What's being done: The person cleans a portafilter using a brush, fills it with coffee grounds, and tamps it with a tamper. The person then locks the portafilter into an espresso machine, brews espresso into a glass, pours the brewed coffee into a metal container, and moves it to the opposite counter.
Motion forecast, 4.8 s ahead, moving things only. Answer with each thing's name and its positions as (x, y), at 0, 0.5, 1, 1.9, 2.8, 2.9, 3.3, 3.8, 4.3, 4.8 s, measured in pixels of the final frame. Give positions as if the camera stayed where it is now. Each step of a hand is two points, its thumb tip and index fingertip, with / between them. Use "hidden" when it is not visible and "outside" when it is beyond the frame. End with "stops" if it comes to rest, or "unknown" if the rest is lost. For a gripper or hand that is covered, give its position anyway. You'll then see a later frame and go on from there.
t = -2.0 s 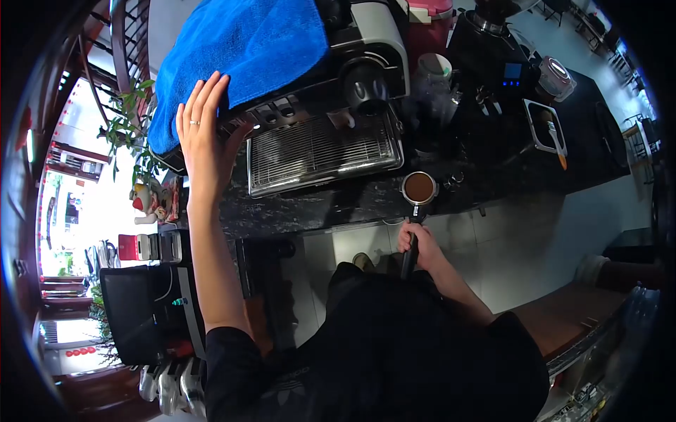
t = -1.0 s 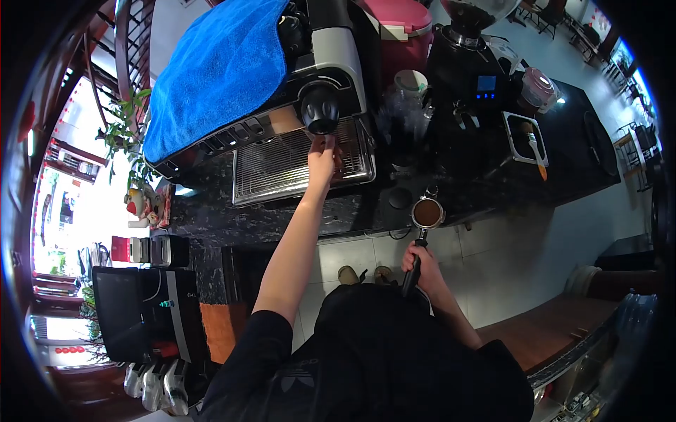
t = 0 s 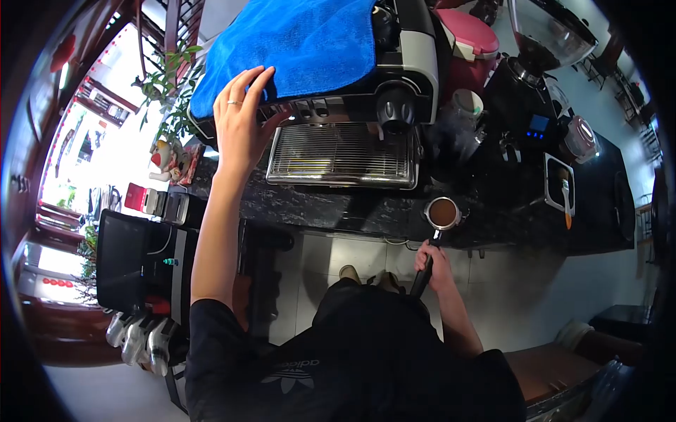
portafilter with black handle: (435, 238) (388, 209) (351, 185) (309, 132) (305, 135) (314, 138) (308, 159) (317, 166) (317, 163) (316, 158)
left hand: (285, 111)/(273, 70) (284, 111)/(274, 69) (289, 111)/(278, 72) (289, 109)/(276, 70) (288, 109)/(275, 70) (288, 108)/(274, 69) (274, 128)/(261, 73) (269, 118)/(273, 85) (267, 118)/(270, 81) (260, 123)/(263, 79)
right hand: (425, 246)/(425, 248) (380, 216)/(378, 220) (334, 186)/(332, 187) (295, 129)/(293, 128) (293, 131)/(287, 135) (299, 136)/(295, 142) (299, 166)/(305, 150) (306, 174)/(312, 158) (305, 170)/(313, 165) (344, 163)/(349, 160)

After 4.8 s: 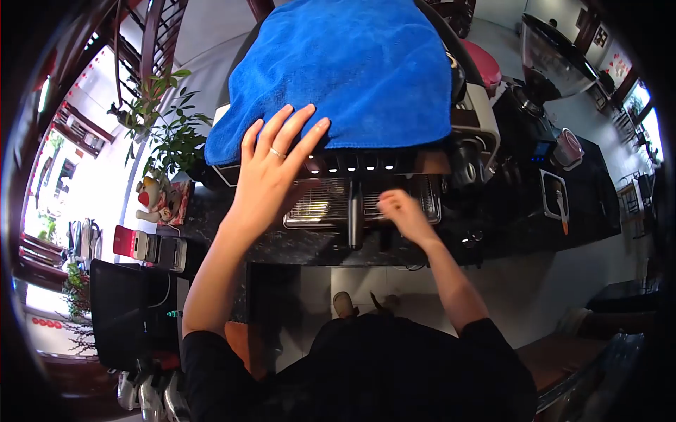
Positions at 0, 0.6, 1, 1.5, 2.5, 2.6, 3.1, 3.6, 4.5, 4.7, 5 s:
small glass measuring cup with handle: hidden (409, 174) (382, 172) (371, 172) stops
left hand: (311, 172)/(326, 121) (295, 243)/(291, 217) (300, 307)/(295, 294) (319, 345)/(317, 342) (357, 322)/(354, 315) (358, 323)/(354, 316) (336, 294)/(323, 278) (337, 283)/(315, 253) (324, 276)/(307, 249) (330, 262)/(300, 243) (342, 262)/(304, 244)
right hand: (379, 205)/(382, 202) (408, 164)/(412, 159) (385, 160)/(390, 154) (401, 188)/(405, 189) (436, 306)/(436, 307) (428, 303)/(428, 303) (437, 280)/(436, 271) (419, 289)/(418, 263) (419, 289)/(418, 272) (420, 287)/(418, 270) (423, 290)/(423, 268)

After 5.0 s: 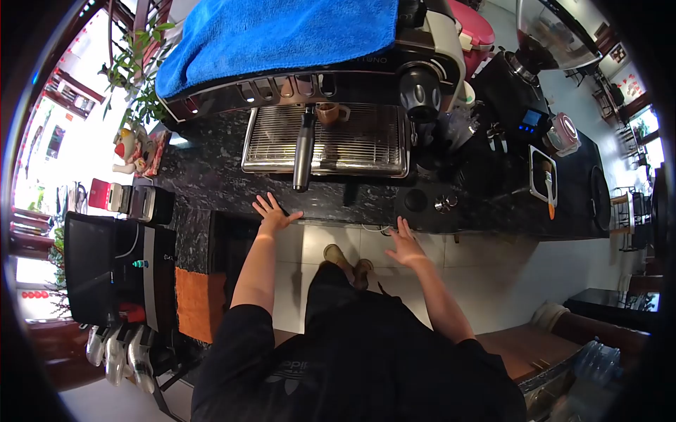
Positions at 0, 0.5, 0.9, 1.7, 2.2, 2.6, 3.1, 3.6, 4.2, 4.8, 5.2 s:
right hand: (387, 252)/(390, 229) (390, 252)/(392, 228) (389, 252)/(392, 231) (375, 219)/(376, 215) (341, 114)/(349, 110) (345, 118)/(351, 111) (349, 119)/(353, 113) (345, 120)/(351, 111) (350, 118)/(355, 110) (354, 125)/(363, 114) (361, 240)/(364, 243)

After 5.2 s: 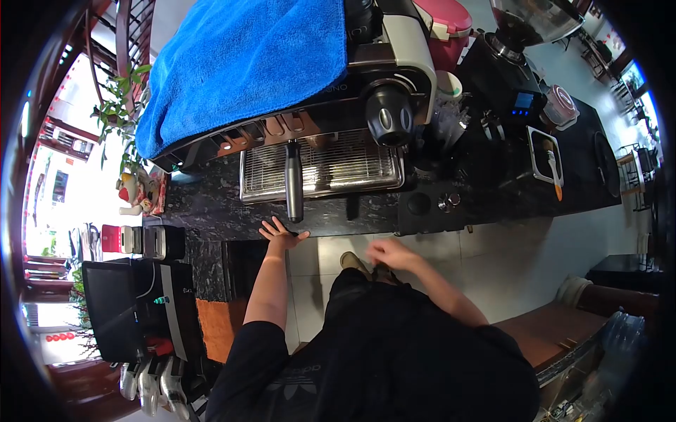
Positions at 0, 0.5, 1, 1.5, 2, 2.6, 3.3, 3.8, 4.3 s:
right hand: (367, 253)/(371, 256) (436, 281)/(436, 282) (410, 268)/(411, 269) (421, 275)/(421, 278) (416, 272)/(417, 273) stops

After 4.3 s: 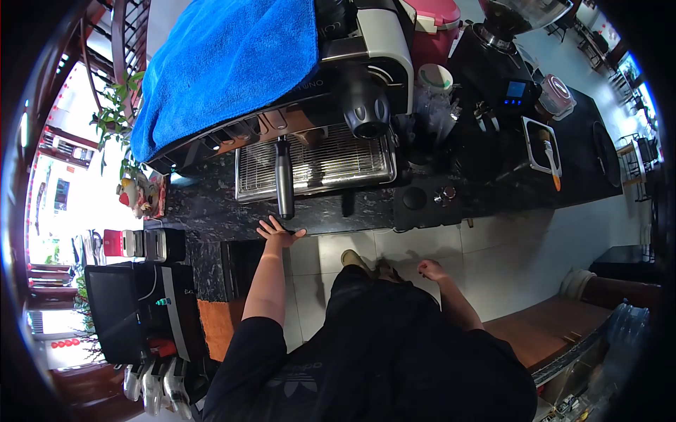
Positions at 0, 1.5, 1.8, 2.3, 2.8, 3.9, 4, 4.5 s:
stainless steel cup: hidden outside outside outside (468, 395) outside stops
left hand: (306, 232)/(280, 220) (327, 275)/(313, 279) (364, 293)/(357, 289) (420, 361)/(427, 352) (442, 388)/(474, 366) (370, 318)/(367, 315) (384, 325)/(381, 321) (381, 329)/(372, 327)
right hand: (416, 269)/(417, 269) (450, 395)/(453, 396) outside outside (447, 382)/(489, 376) outside outside outside

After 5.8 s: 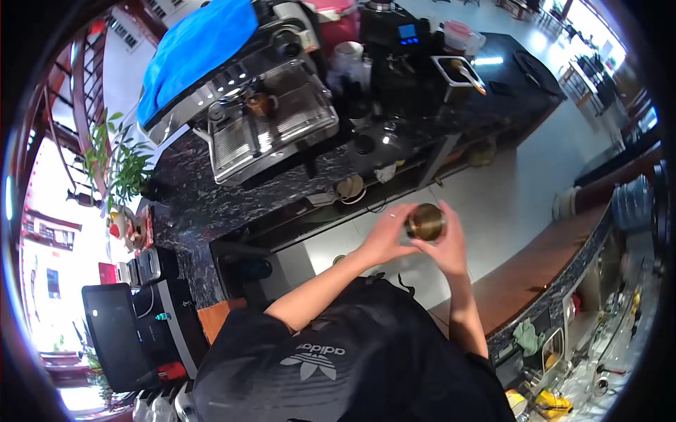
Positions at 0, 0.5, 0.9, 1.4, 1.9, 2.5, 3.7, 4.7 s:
small glass measuring cup with handle: (260, 104) (260, 104) (264, 107) (267, 103) (268, 100) (269, 104) (258, 139) (274, 118)
gold-tinted metal cup: (426, 223) (284, 193) (285, 186) (288, 172) (284, 161) (285, 154) (287, 157) (285, 162)
left hand: (416, 250)/(417, 206) (296, 207)/(273, 183) (298, 196)/(274, 179) (301, 182)/(274, 167) (297, 171)/(274, 161) (296, 165)/(279, 153) (301, 165)/(273, 148) (299, 172)/(274, 163)
right hand: (414, 243)/(441, 204) (292, 121)/(295, 109) (274, 104)/(277, 101) (281, 97)/(280, 93) (278, 95)/(279, 93) (289, 99)/(289, 97) (280, 137)/(282, 131) (279, 106)/(279, 107)

